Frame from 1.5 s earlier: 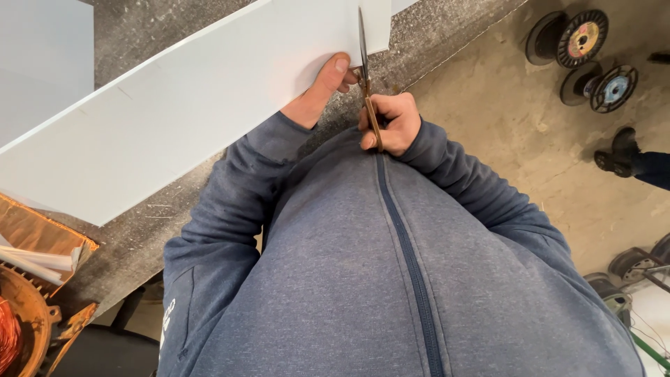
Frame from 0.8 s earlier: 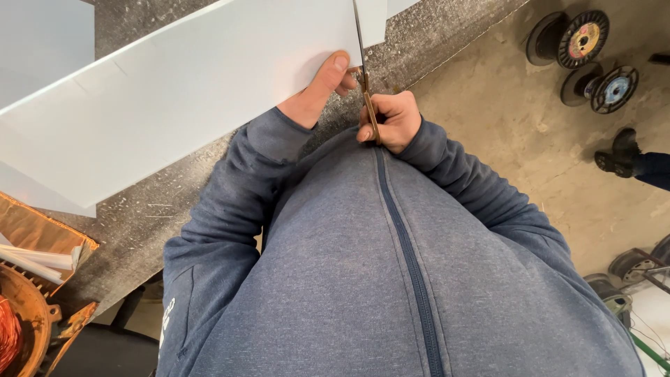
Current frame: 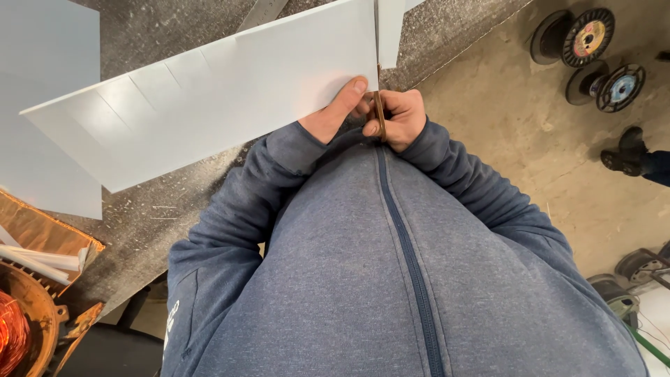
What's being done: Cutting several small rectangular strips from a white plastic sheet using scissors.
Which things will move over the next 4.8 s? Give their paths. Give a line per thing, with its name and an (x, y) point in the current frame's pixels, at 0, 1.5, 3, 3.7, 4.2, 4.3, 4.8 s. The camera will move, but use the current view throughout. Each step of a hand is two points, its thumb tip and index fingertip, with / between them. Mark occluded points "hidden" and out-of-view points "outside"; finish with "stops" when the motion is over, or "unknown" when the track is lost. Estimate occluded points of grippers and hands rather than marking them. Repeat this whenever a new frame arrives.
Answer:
long white plastic sheet: (215, 96) (211, 95) (214, 110) (234, 100) (243, 101) (242, 102) (246, 121)
brass-handled metal scissors: (378, 79) (367, 95) (363, 86) (378, 82) (377, 80) (377, 80) (444, 32)
left hand: (359, 84)/(365, 86) (339, 69)/(345, 67) (339, 65)/(346, 62) (362, 82)/(364, 95) (364, 87)/(366, 103) (364, 87)/(368, 103) (355, 90)/(355, 83)
right hand: (364, 130)/(364, 117) (367, 148)/(365, 121) (362, 147)/(368, 127) (367, 139)/(372, 126) (366, 136)/(371, 124) (366, 135)/(370, 123) (416, 93)/(401, 69)

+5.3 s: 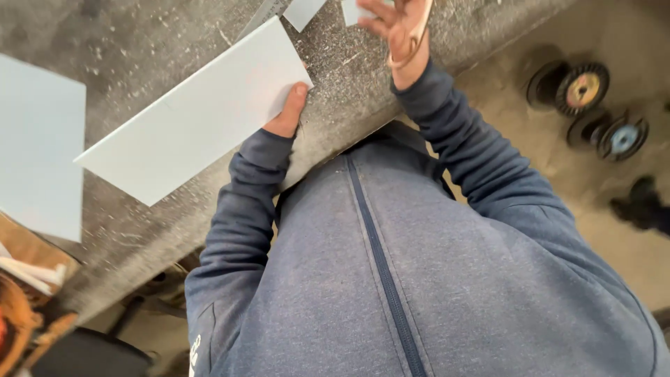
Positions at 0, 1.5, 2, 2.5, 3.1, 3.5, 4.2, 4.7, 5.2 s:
long white plastic sheet: (204, 115) (166, 108) (166, 114) (165, 116) (170, 121) (164, 122) (192, 123) (192, 116) (209, 126)
brass-handled metal scissors: (421, 26) (319, 111) (311, 110) (309, 108) (309, 107) (311, 108) (321, 103) (324, 98) (331, 88)
left hand: (302, 89)/(295, 67) (278, 90)/(291, 80) (282, 89)/(292, 80) (280, 87)/(292, 80) (278, 89)/(293, 81) (277, 92)/(294, 85) (296, 107)/(305, 106) (299, 104)/(308, 107) (310, 118)/(318, 115)
right hand: (398, 38)/outside (316, 164)/(319, 140) (309, 161)/(316, 142) (310, 162)/(317, 143) (311, 161)/(319, 146) (312, 162)/(320, 149) (317, 155)/(324, 142) (318, 149)/(331, 143) (324, 139)/(323, 131)

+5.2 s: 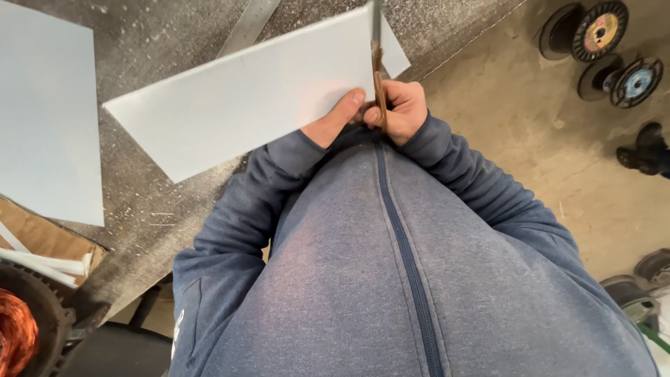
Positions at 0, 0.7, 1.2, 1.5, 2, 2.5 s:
long white plastic sheet: (249, 96) (249, 98) (204, 87) (214, 84) (219, 83) (231, 78)
brass-handled metal scissors: (377, 61) (439, 41) (361, 88) (352, 86) stops
left hand: (357, 92)/(364, 89) (328, 90)/(330, 79) (305, 62)/(312, 53) (320, 63)/(328, 53) stops
right hand: (366, 115)/(363, 108) (415, 64)/(397, 40) (365, 149)/(359, 120) (356, 149)/(357, 124) (356, 147)/(358, 124) (352, 145)/(359, 125)

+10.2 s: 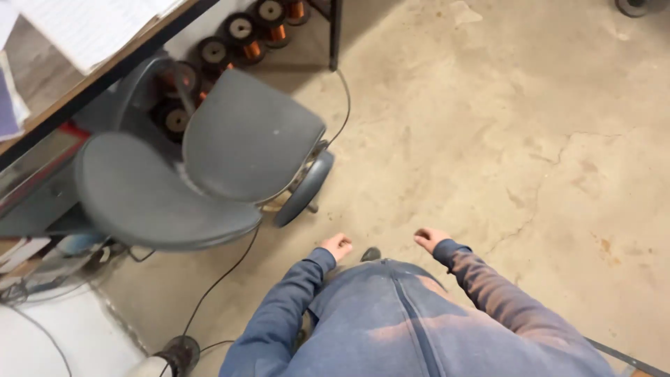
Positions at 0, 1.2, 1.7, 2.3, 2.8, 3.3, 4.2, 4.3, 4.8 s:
left hand: (350, 241)/(348, 236) outside outside outside outside outside outside outside outside
right hand: (413, 238)/(415, 235) (414, 51)/(413, 56) outside outside outside outside outside outside outside

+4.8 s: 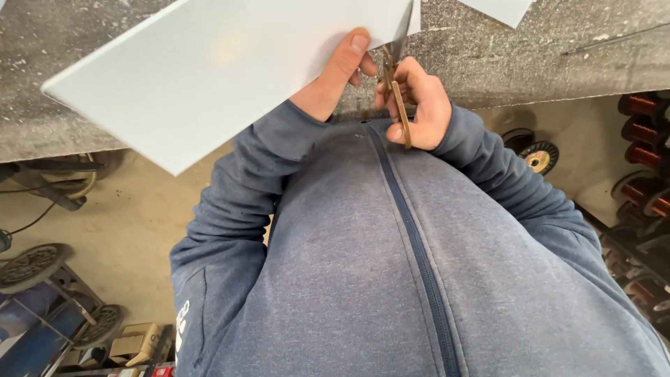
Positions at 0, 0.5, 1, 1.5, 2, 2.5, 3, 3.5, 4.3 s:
long white plastic sheet: (232, 58) (230, 71) (235, 77) (233, 75) (233, 69) (243, 62) (266, 68) (279, 55) (252, 56)
brass-handled metal scissors: (393, 71) (389, 74) (387, 75) (388, 75) (388, 72) (396, 72) (399, 67) (396, 62) (401, 89)
left hand: (358, 42)/(371, 42) (361, 44)/(374, 43) (361, 49)/(375, 42) (358, 46)/(375, 46) (354, 51)/(372, 46) (369, 57)/(383, 57) (378, 62)/(386, 70) (379, 63)/(385, 75) (348, 55)/(354, 48)
right hand: (391, 138)/(386, 85) (387, 139)/(383, 89) (391, 140)/(385, 90) (388, 140)/(390, 101) (384, 136)/(391, 104) (388, 127)/(394, 101) (387, 120)/(393, 92) (390, 110)/(398, 95) (401, 143)/(395, 100)

